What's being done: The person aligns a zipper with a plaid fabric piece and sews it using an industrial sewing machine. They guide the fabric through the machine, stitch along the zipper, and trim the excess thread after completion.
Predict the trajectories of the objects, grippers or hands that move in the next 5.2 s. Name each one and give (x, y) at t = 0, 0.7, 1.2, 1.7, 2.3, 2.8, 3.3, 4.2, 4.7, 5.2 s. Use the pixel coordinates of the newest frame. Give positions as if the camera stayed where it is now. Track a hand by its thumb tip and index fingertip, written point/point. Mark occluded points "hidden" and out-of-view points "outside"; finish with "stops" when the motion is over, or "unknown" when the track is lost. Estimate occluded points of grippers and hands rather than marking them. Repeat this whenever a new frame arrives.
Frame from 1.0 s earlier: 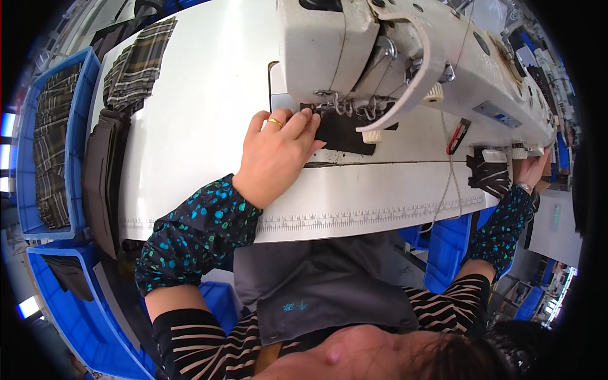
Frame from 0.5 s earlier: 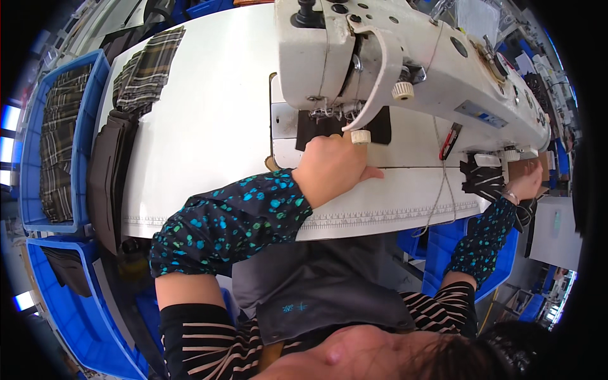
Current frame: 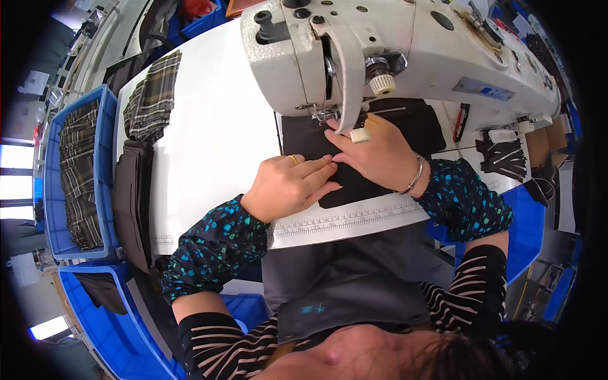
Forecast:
dark fabric panel with zipper: (361, 157) (355, 162) (354, 163) (357, 159) (368, 154) (369, 154) (369, 147) (362, 207) (359, 219) (365, 221)
left hand: (332, 190)/(331, 166) (326, 184)/(311, 140) (325, 179)/(309, 138) (325, 177)/(309, 135) (327, 172)/(312, 129) (326, 174)/(312, 128) (327, 169)/(313, 125) (325, 244)/(319, 206) (320, 238)/(305, 209) (332, 206)/(310, 192)
right hand: (341, 159)/(344, 145) (335, 162)/(335, 142) (332, 157)/(335, 138) (332, 156)/(334, 138) (367, 96)/(368, 89) (362, 106)/(367, 96) (550, 120)/(552, 113) (554, 86)/(551, 76) (483, 122)/(488, 136) (449, 122)/(459, 135)

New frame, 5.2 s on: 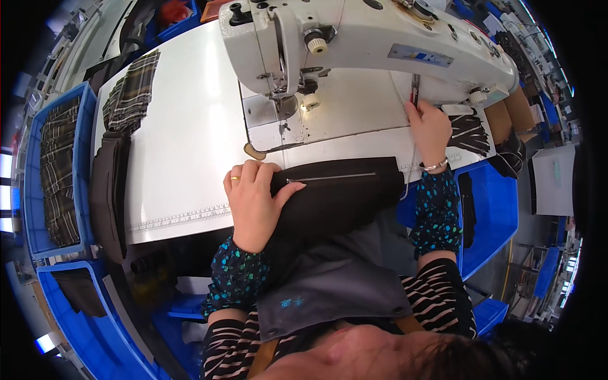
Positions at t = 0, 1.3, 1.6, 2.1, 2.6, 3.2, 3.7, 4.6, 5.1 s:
dark fabric panel with zipper: (331, 197) (331, 198) (332, 198) (331, 189) (459, 191) (467, 200) stops
red and black thread snips: (415, 92) (319, 145) (312, 145) (415, 98) stops
dark zipper strip: hidden hidden hidden hidden hidden hidden hidden (357, 160) (338, 162)
left hand: (297, 184)/(275, 171) (303, 193)/(285, 190) (303, 193)/(285, 190) (294, 199)/(276, 194) (270, 203)/(263, 181) (271, 194)/(263, 182) (279, 200)/(268, 189) (161, 129)/(157, 130) (132, 88)/(129, 93)
right hand: (404, 103)/(417, 115) (326, 151)/(338, 145) (321, 152)/(328, 143) (397, 125)/(417, 107) (492, 210)/(498, 206) (485, 189)/(489, 187) (458, 122)/(452, 112) (366, 167)/(357, 156) (352, 168)/(339, 155)

